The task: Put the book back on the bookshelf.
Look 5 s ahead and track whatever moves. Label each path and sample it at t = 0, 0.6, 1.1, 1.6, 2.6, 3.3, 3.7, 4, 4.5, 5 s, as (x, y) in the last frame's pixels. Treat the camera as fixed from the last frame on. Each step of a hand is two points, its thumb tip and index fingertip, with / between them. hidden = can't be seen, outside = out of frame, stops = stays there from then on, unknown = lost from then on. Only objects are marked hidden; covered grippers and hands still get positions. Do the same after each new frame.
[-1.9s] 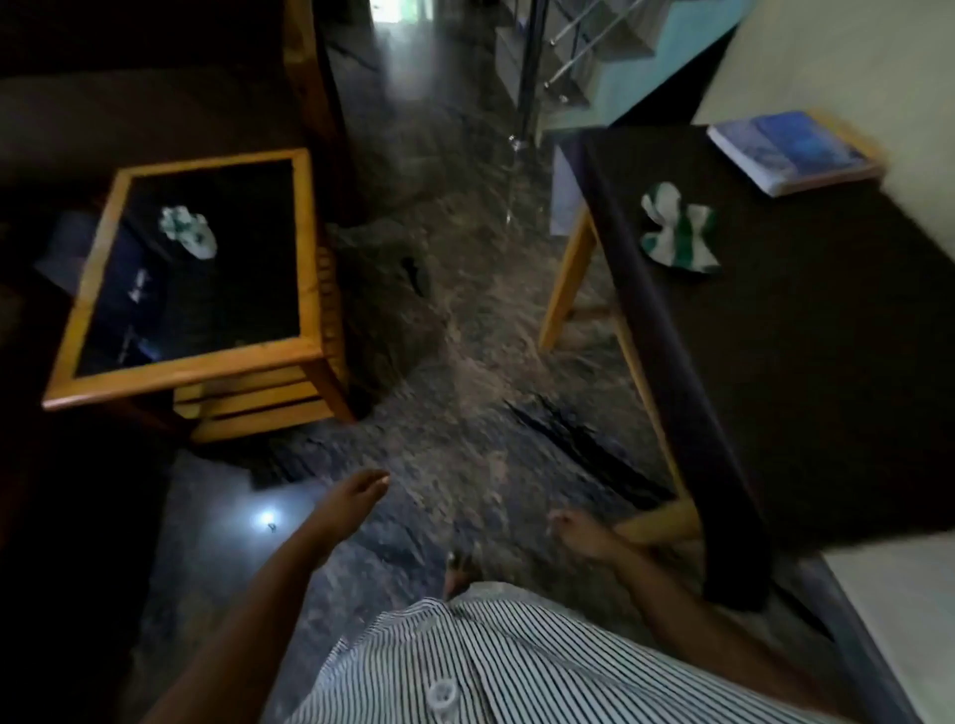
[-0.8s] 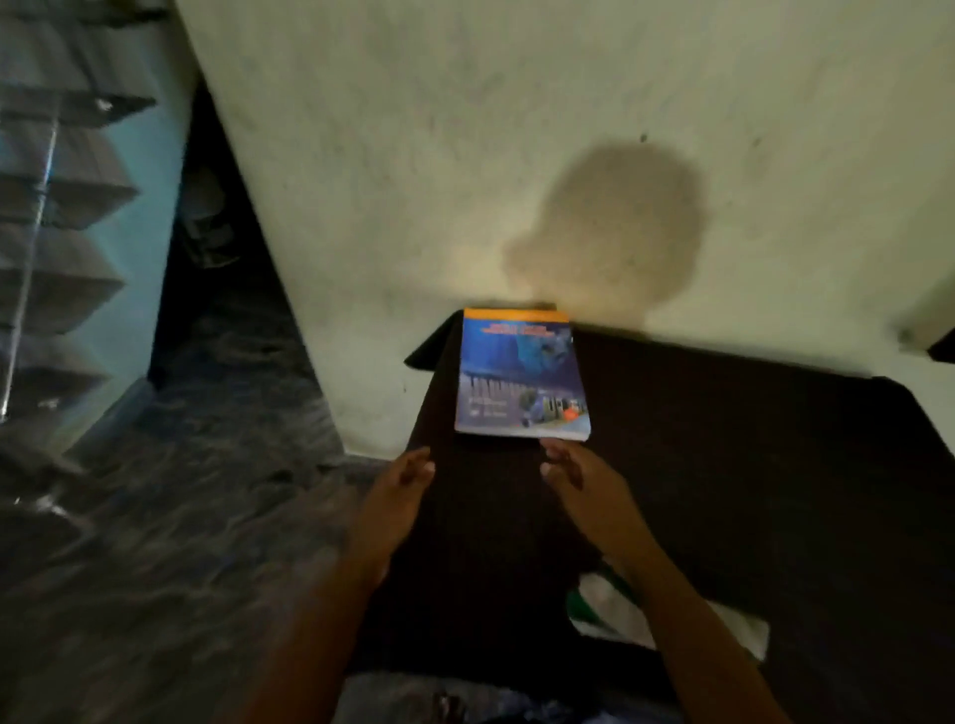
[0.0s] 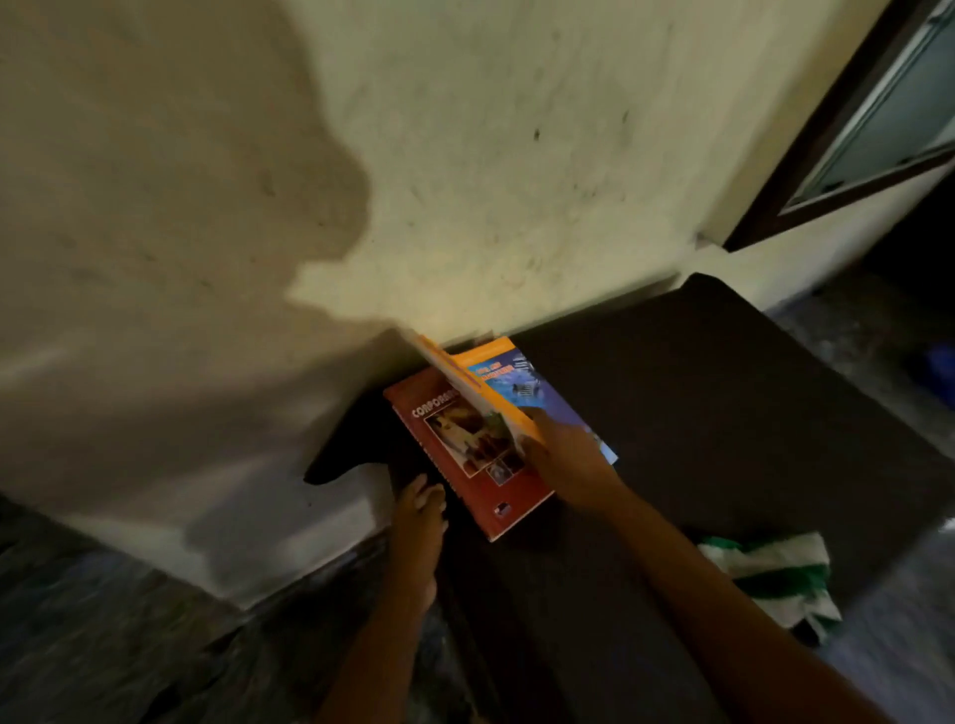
blue and orange textbook: (480, 388) (566, 385) outside outside outside outside outside outside outside outside
red Corporate Accounting book: (466, 452) (483, 404) (835, 472) outside outside outside outside outside outside outside
left hand: (439, 490)/(426, 476) (508, 429)/(475, 399) (853, 482)/(817, 419) outside outside outside outside outside outside outside
right hand: (524, 433)/(519, 409) (620, 422)/(617, 397) outside outside outside outside outside outside outside outside

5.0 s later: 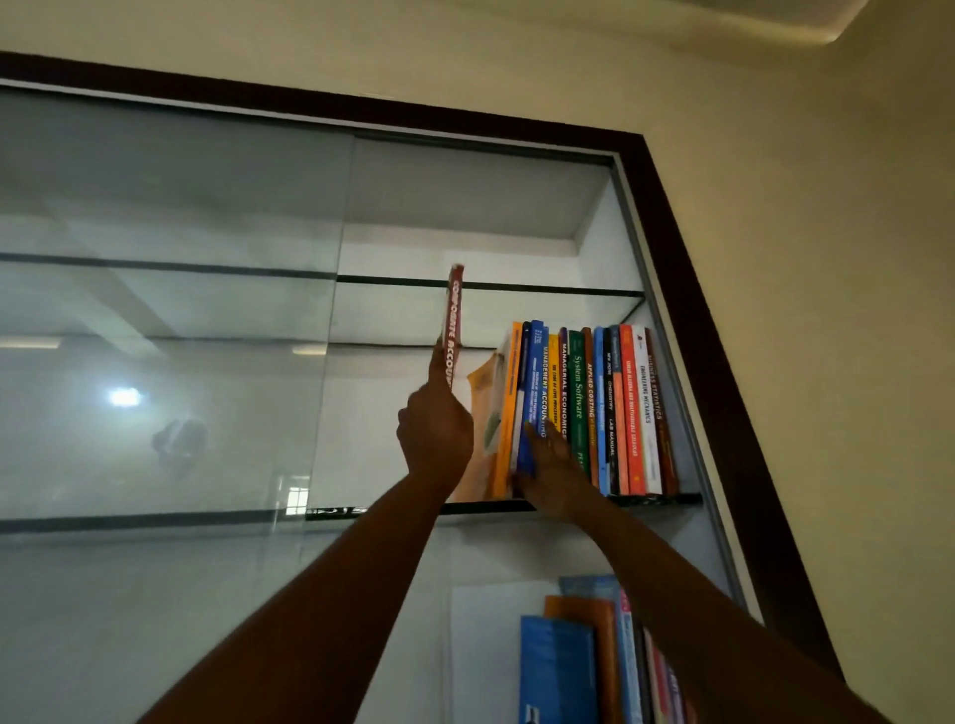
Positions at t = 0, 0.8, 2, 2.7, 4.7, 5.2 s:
red Corporate Accounting book: (452, 351) (492, 375) (463, 361) (469, 357) (510, 406) (510, 406)
yellow book with blue base: (554, 391) (554, 391) (539, 418) (551, 409) (467, 404) (475, 405)
left hand: (457, 394)/(434, 348) (564, 425)/(488, 364) (518, 398)/(456, 359) (522, 397)/(460, 362) (429, 421)/(420, 389) unknown
right hand: (511, 467)/(534, 414) (585, 416)/(574, 388) (513, 382)/(524, 329) (544, 384)/(556, 391) (445, 410)/(485, 377) unknown

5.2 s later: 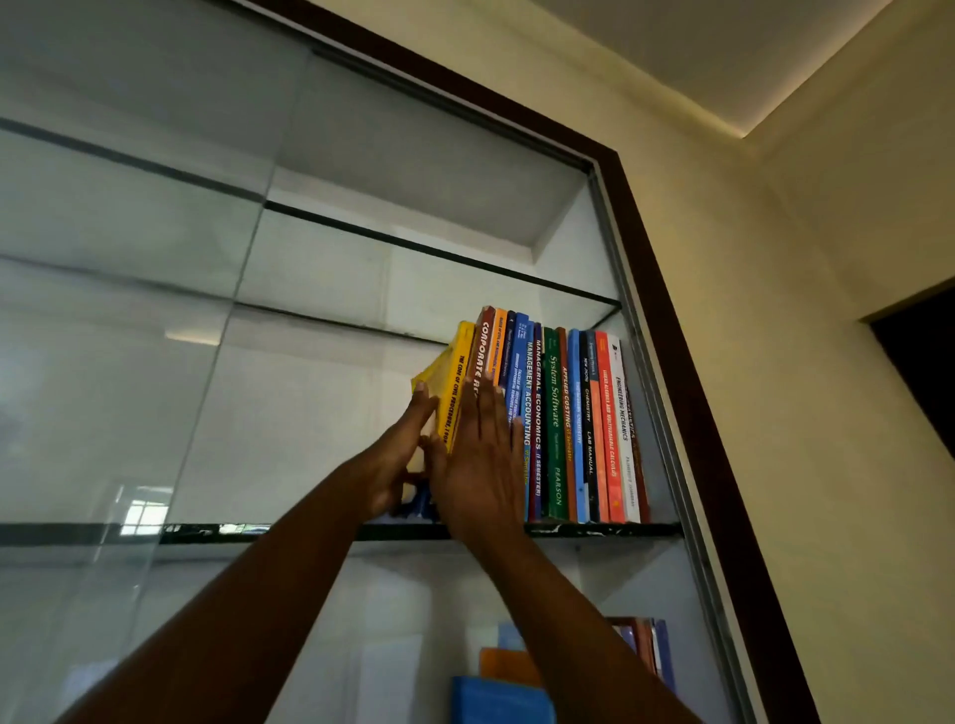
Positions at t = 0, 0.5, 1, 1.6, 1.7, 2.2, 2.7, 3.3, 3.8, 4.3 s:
yellow book with blue base: (432, 398) (444, 401) (451, 410) (451, 410) (451, 410) (451, 410) (451, 410) (451, 410) (451, 410) hidden

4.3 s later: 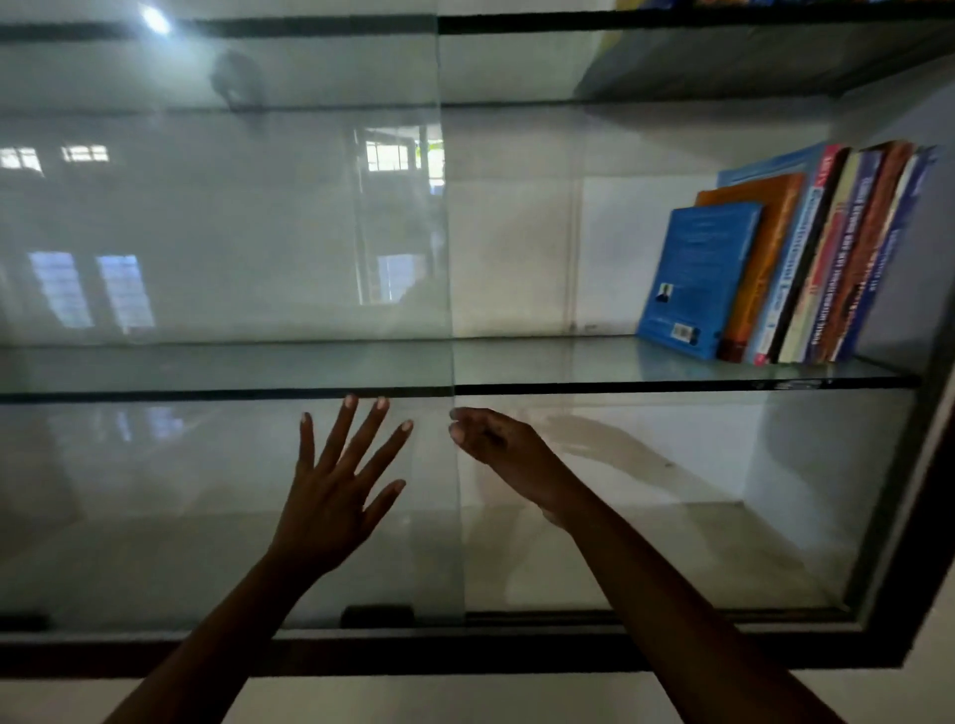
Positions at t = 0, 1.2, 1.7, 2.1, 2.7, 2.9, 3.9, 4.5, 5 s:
sliding glass cabinet pane: (224, 284) (220, 341) (282, 335) (321, 320) (422, 300) (439, 297) (498, 297) (597, 311) (708, 296)
left hand: (405, 475)/(405, 412) (427, 477)/(409, 416) (434, 483)/(420, 422) (472, 491)/(483, 432) (548, 482)/(582, 430) (526, 489)/(575, 450) (554, 475)/(610, 455) (654, 490)/(718, 455) (768, 488)/(828, 452)
right hand: (448, 438)/(444, 418) (430, 451)/(415, 430) (483, 439)/(477, 431) (501, 451)/(493, 448) (602, 455)/(600, 447) (579, 506)/(609, 486) (561, 490)/(620, 494) (665, 488)/(721, 491) (764, 489)/(819, 487)

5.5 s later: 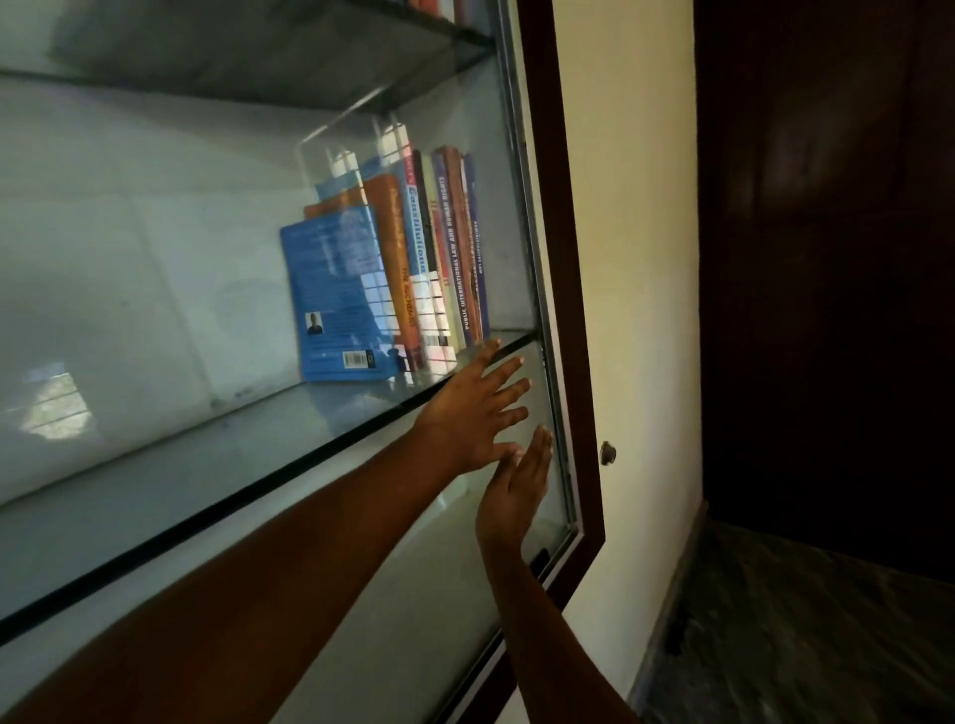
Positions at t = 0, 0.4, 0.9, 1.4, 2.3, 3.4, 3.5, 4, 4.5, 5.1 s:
sliding glass cabinet pane: (395, 291) (210, 375) (210, 375) (210, 375) (210, 375) hidden hidden hidden hidden hidden
left hand: (524, 450)/(543, 397) (520, 461)/(521, 413) outside outside unknown
right hand: (513, 450)/(539, 428) (483, 487)/(500, 453) outside outside unknown

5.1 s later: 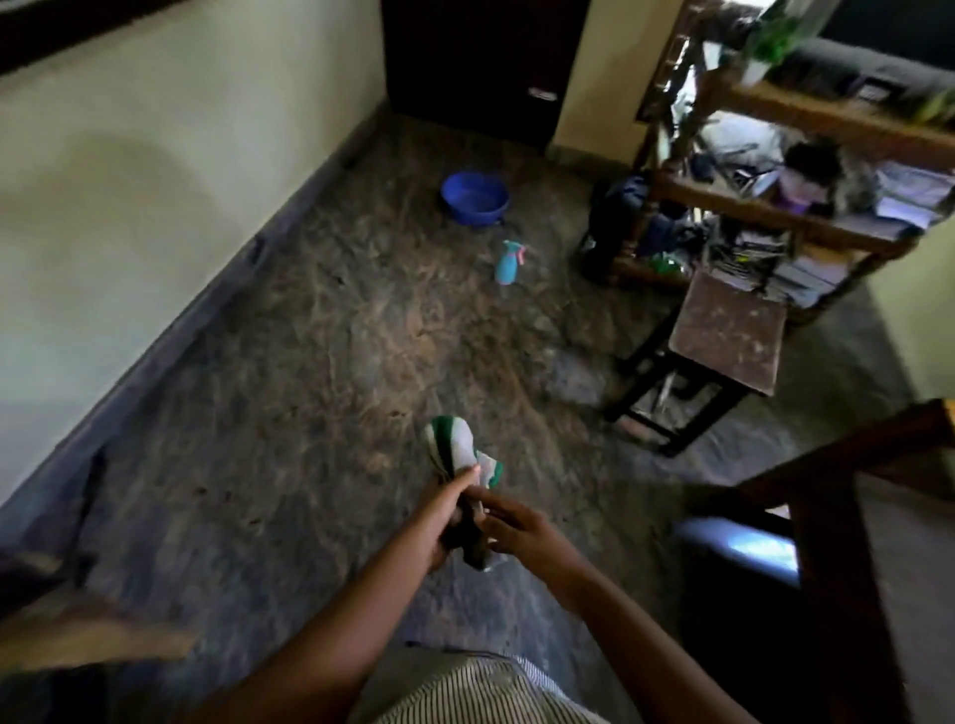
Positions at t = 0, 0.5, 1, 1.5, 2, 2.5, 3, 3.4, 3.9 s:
green and white striped cloth: (464, 478) (406, 361) (485, 230) (500, 239) (486, 237) (497, 222) (476, 175) (464, 181) (465, 159)
light blue spray bottle: (509, 264) (509, 264) (509, 264) (509, 264) (506, 257) (505, 231) (481, 169) (478, 167) (478, 156)
left hand: (486, 464)/(491, 476) (425, 338)/(411, 358) (496, 221)/(479, 229) (503, 226)/(491, 243) (493, 231)/(487, 239) (499, 209)/(493, 226) (481, 164)/(472, 173) (468, 173)/(463, 177) (465, 152)/(466, 156)
right hand: (478, 522)/(466, 492) (591, 347)/(585, 352) (629, 224)/(624, 235) (529, 161)/(525, 164) (507, 239)/(514, 240) (504, 212)/(506, 219) (486, 161)/(486, 163) (480, 167)/(479, 167) (471, 163)/(473, 169)

